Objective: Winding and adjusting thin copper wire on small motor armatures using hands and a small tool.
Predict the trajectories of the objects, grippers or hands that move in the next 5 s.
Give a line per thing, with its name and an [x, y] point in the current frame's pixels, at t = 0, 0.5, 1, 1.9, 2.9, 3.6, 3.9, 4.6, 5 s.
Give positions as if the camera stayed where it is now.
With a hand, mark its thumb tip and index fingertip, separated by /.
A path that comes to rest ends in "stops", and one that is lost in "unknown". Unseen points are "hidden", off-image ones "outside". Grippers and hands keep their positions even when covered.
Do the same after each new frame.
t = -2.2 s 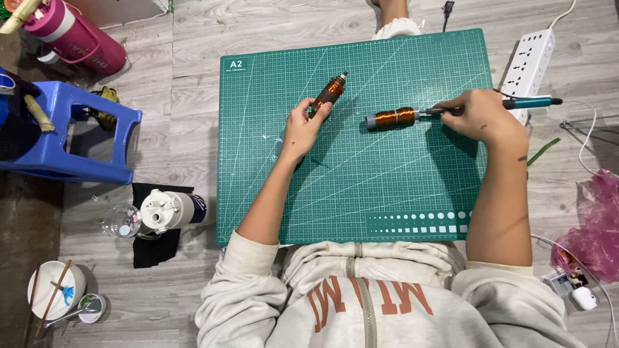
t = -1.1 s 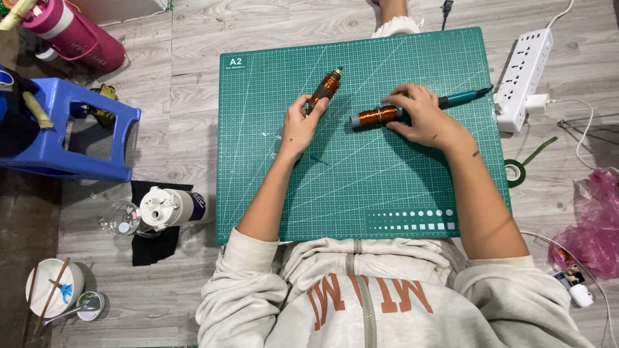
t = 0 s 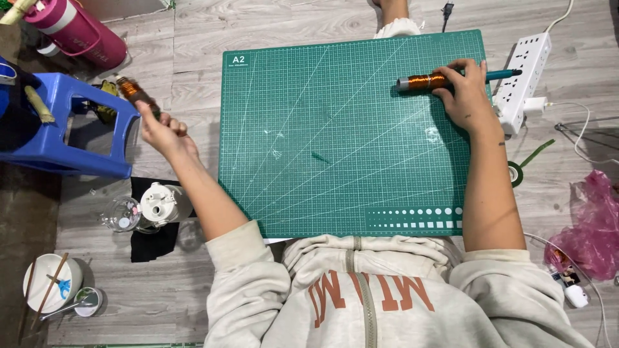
copper-wound motor armature: [141, 100] [207, 65] [315, 72] [337, 99] [339, 99] [337, 134] [340, 136] [346, 143] [322, 112]
left hand: [136, 104]/[152, 103] [217, 77]/[216, 69] [313, 83]/[320, 79] [332, 112]/[344, 91] [344, 114]/[332, 77] [338, 151]/[345, 120] [342, 151]/[346, 127] [343, 156]/[348, 133] [324, 127]/[321, 103]
right hand: [438, 90]/[435, 72] [394, 95]/[395, 51] [327, 97]/[334, 96] [343, 112]/[335, 105] [348, 112]/[336, 101] [352, 141]/[348, 130] [353, 141]/[351, 130] [360, 124]/[352, 120] [340, 139]/[333, 142]

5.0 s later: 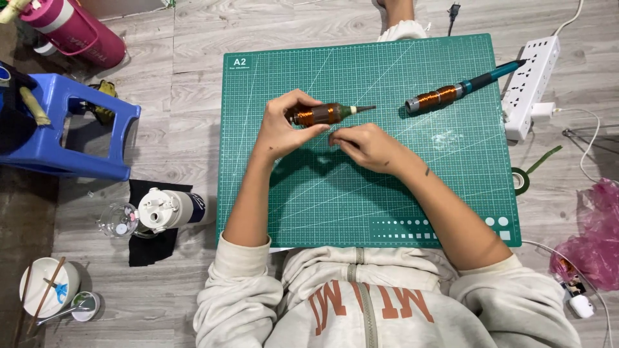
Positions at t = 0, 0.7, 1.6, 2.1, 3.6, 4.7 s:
copper-wound motor armature: [322, 114] [337, 130] [331, 120] [344, 134] [333, 121] [340, 132]
left hand: [324, 130]/[321, 106] [336, 144]/[335, 120] [333, 134]/[329, 110] [342, 148]/[342, 124] [334, 136]/[331, 110] [341, 146]/[340, 120]
right hand: [341, 141]/[333, 145] [348, 123]/[343, 133] [351, 134]/[346, 142] [358, 102]/[350, 109] [352, 140]/[343, 142] [357, 105]/[347, 112]

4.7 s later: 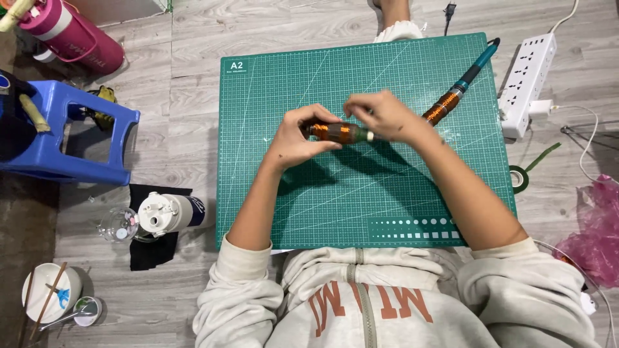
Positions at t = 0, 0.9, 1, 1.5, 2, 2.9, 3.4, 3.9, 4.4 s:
copper-wound motor armature: [337, 132] [337, 121] [327, 114] [333, 122] [341, 129] [340, 129] [337, 130] [324, 116] [325, 115]
left hand: [338, 147]/[337, 120] [339, 136]/[334, 110] [333, 130]/[326, 104] [337, 138]/[334, 113] [342, 143]/[340, 117] [340, 143]/[339, 116] [335, 144]/[336, 119] [322, 129]/[320, 106] [328, 131]/[323, 106]
right hand: [354, 106]/[344, 112] [353, 117]/[343, 119] [350, 131]/[340, 134] [353, 104]/[350, 110] [358, 97]/[348, 105] [348, 118]/[340, 120] [353, 99]/[343, 105] [348, 134]/[335, 136] [344, 143]/[336, 147]

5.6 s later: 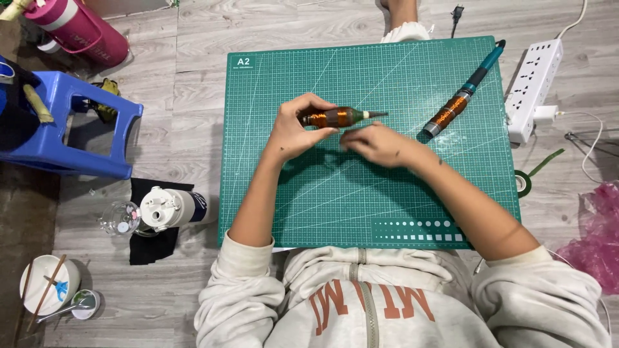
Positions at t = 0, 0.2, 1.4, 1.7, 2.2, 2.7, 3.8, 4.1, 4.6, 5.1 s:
copper-wound motor armature: [334, 118] [334, 121] [339, 127] [342, 135] [347, 136] [336, 132] [332, 119] [348, 145] [333, 122] [331, 118]
left hand: [333, 131]/[332, 108] [332, 134]/[334, 111] [336, 141]/[339, 117] [341, 148]/[342, 120] [344, 151]/[348, 126] [332, 145]/[335, 122] [330, 133]/[330, 111] [343, 158]/[349, 136] [330, 136]/[330, 114] [333, 134]/[329, 110]
right hand: [349, 142]/[342, 147] [357, 134]/[346, 135] [360, 118]/[350, 126] [358, 124]/[349, 131] [370, 106]/[362, 113] [356, 130]/[348, 138] [349, 146]/[343, 157] [369, 121]/[357, 124] [353, 145]/[345, 154] [350, 152]/[339, 156]

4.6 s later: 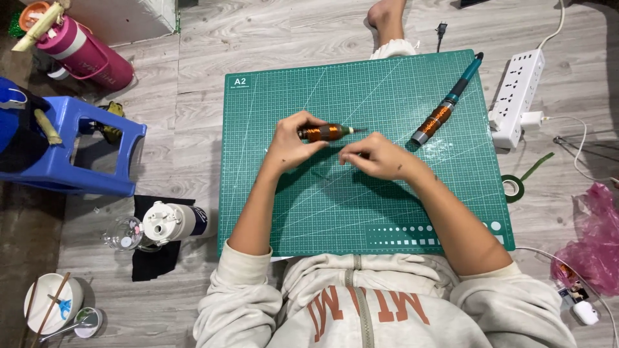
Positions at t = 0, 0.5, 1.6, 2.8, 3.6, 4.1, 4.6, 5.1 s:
copper-wound motor armature: [327, 132] [325, 128] [340, 144] [326, 130] [326, 128] [349, 157] [329, 132] [351, 162]
left hand: [324, 146]/[323, 125] [327, 144]/[323, 121] [340, 157]/[341, 134] [326, 142]/[322, 124] [326, 140]/[323, 121] [345, 167]/[349, 149] [328, 144]/[326, 125] [345, 172]/[350, 152]
right hand: [347, 154]/[339, 162] [344, 161]/[334, 164] [362, 125]/[354, 127] [341, 148]/[339, 160] [344, 149]/[344, 154] [359, 131]/[351, 137] [342, 154]/[347, 162] [360, 129]/[353, 135]

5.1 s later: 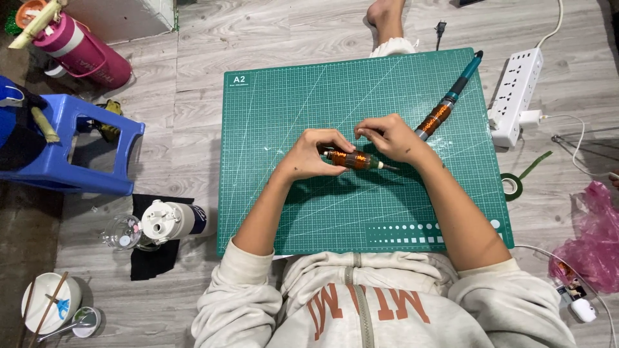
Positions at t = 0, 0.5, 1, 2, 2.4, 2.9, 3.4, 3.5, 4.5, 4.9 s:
copper-wound motor armature: [352, 160] [326, 126] [349, 150] [352, 153] [341, 141] [343, 146] [351, 160] [350, 158] [361, 117] [356, 119]
left hand: [346, 170]/[351, 151] [325, 138]/[322, 120] [343, 160]/[349, 145] [347, 164]/[350, 147] [340, 153]/[336, 131] [338, 155]/[345, 139] [344, 168]/[352, 151] [344, 168]/[352, 146] [376, 137]/[367, 112] [367, 135]/[361, 110]
right hand: [361, 128]/[354, 134] [348, 154]/[347, 163] [368, 118]/[360, 118] [367, 127]/[357, 130] [359, 147]/[355, 154] [367, 127]/[359, 130] [357, 144]/[347, 150] [354, 143]/[345, 149] [380, 104]/[368, 115] [378, 100]/[365, 112]

